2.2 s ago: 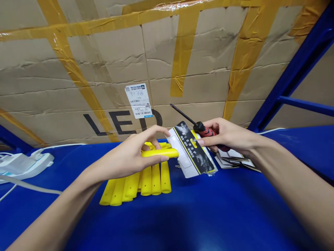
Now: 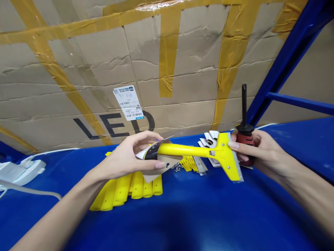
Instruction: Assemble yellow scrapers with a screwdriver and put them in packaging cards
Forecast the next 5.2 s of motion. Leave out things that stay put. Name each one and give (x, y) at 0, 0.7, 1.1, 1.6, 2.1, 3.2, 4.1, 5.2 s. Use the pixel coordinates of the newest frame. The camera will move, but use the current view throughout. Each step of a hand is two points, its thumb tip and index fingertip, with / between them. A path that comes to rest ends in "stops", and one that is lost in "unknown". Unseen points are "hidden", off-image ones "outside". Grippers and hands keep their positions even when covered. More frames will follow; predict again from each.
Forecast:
red and black screwdriver: (244, 131) (264, 123) (291, 118) (288, 125) (249, 134) (222, 151) (213, 151) (210, 153)
black and white packaging card: (157, 159) (150, 140) (200, 142) (225, 144) (212, 142) stops
yellow scraper handle: (198, 151) (212, 135) (232, 121) (234, 126) (213, 159) (140, 181) (139, 187) (143, 198)
yellow clamp plate: (229, 158) (241, 143) (263, 132) (261, 135) (241, 165) (164, 148) (158, 146) (163, 156)
metal scraper blade: (237, 162) (251, 148) (274, 138) (269, 138) (253, 169) (166, 145) hidden hidden
left hand: (165, 165)/(164, 140) (144, 122)/(153, 135) (207, 141)/(207, 136) (235, 139)/(222, 131) (221, 169)/(213, 160) (164, 159)/(161, 151) (161, 159)/(156, 148) (165, 167)/(156, 153)
right hand: (227, 143)/(233, 145) (239, 132)/(252, 136) (266, 122)/(281, 130) (265, 129)/(269, 130) (235, 147)/(240, 152) (223, 142)/(226, 144) (220, 152)/(221, 135) (218, 147)/(212, 133)

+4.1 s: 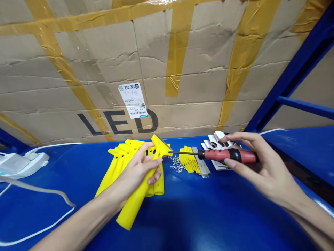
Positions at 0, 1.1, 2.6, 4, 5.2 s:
red and black screwdriver: (219, 155) (216, 156) (221, 157) (223, 151) (229, 154)
yellow scraper handle: (142, 187) (145, 197) (144, 196) (147, 197) (152, 199)
yellow clamp plate: (162, 146) (166, 157) (168, 157) stops
left hand: (165, 159)/(160, 148) (168, 167)/(159, 153) (170, 169)/(165, 156) (172, 165)/(167, 155) (173, 164)/(167, 155)
right hand: (226, 156)/(228, 139) (224, 151)/(219, 136) (226, 157)/(228, 141) (230, 149)/(235, 141) (234, 161)/(243, 134)

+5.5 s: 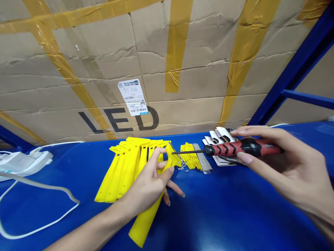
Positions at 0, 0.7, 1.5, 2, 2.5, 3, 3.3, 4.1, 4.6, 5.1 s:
red and black screwdriver: (230, 149) (213, 139) (220, 145) (226, 146) (232, 146) (230, 146) (228, 142) (235, 144) (233, 146) (228, 148)
yellow scraper handle: (154, 199) (151, 195) (154, 197) (158, 199) (160, 199) (159, 198) (159, 198) (159, 198) (158, 197) (152, 188)
yellow clamp plate: (173, 156) (168, 152) (170, 154) (174, 156) (176, 157) (176, 156) (176, 156) (177, 156) (177, 155) (173, 147)
left hand: (179, 163)/(170, 152) (169, 160)/(161, 148) (173, 160)/(162, 146) (179, 162)/(165, 147) (180, 162)/(168, 149) (179, 162)/(169, 150) (179, 161)/(170, 150) (178, 162)/(168, 151) (178, 162)/(169, 151) (176, 155)/(168, 147)
right hand: (237, 151)/(236, 135) (221, 139)/(219, 119) (232, 143)/(224, 128) (236, 143)/(231, 128) (239, 144)/(237, 125) (237, 145)/(232, 135) (239, 147)/(237, 121) (239, 147)/(248, 116) (238, 143)/(241, 124) (230, 153)/(235, 144)

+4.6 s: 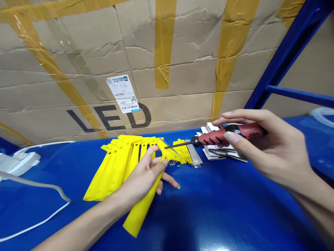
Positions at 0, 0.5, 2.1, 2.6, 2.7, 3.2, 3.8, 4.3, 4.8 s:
red and black screwdriver: (217, 137) (213, 140) (191, 146) (199, 141) (198, 141) (188, 146) (187, 147) (212, 131) (200, 142)
yellow scraper handle: (147, 191) (139, 182) hidden (138, 143) (125, 139) (106, 150) (96, 167) stops
yellow clamp plate: (168, 151) (161, 142) (167, 145) (176, 137) (174, 138) (161, 146) (159, 147) (180, 144) (181, 149)
metal scraper blade: hidden hidden (173, 145) (183, 137) (180, 138) (168, 146) (166, 146) (196, 137) (195, 152)
left hand: (168, 157)/(160, 147) (165, 150)/(159, 143) unknown
right hand: (222, 134)/(223, 115) (216, 144)/(220, 136) (171, 147)/(180, 149) (178, 141)/(186, 143) (177, 142)/(185, 145) (168, 150)/(178, 151) (167, 152)/(175, 154) (195, 139)/(199, 140) (196, 150)/(197, 148)

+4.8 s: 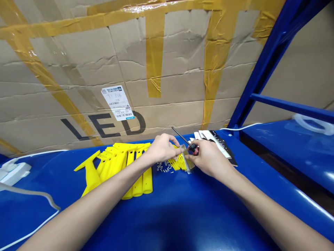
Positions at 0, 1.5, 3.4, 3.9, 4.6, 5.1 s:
red and black screwdriver: (192, 148) (176, 159) (201, 156) (200, 150) (198, 143) (180, 143)
yellow scraper handle: (92, 176) (92, 176) (92, 176) (92, 176) (92, 176) (80, 181)
left hand: (184, 152)/(181, 149) (152, 177)/(148, 164) (160, 157)/(162, 160) (164, 168)/(167, 161) (149, 149)/(149, 148) (120, 161)/(115, 147)
right hand: (188, 156)/(190, 154) (173, 158)/(178, 159) (199, 159)/(201, 155) unknown

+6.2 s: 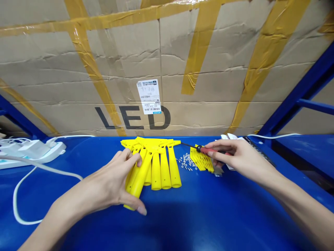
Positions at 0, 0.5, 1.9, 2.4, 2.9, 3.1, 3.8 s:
red and black screwdriver: (206, 150) (206, 150) (205, 150) (209, 150) (215, 150) (221, 151) (238, 151)
yellow scraper handle: (139, 176) (140, 172) (143, 171) (147, 167) (144, 173) stops
left hand: (147, 209)/(140, 170) (145, 169)/(144, 162) (150, 169)/(149, 147) (160, 206)/(164, 159) (184, 149)/(183, 142) (183, 148)/(184, 142) (185, 153)/(185, 160)
right hand: (205, 152)/(204, 151) (204, 152)/(203, 152) (205, 151)/(204, 151) (207, 151)/(205, 150) (212, 152)/(210, 151) (221, 151)/(215, 152) (243, 149)/(232, 147)

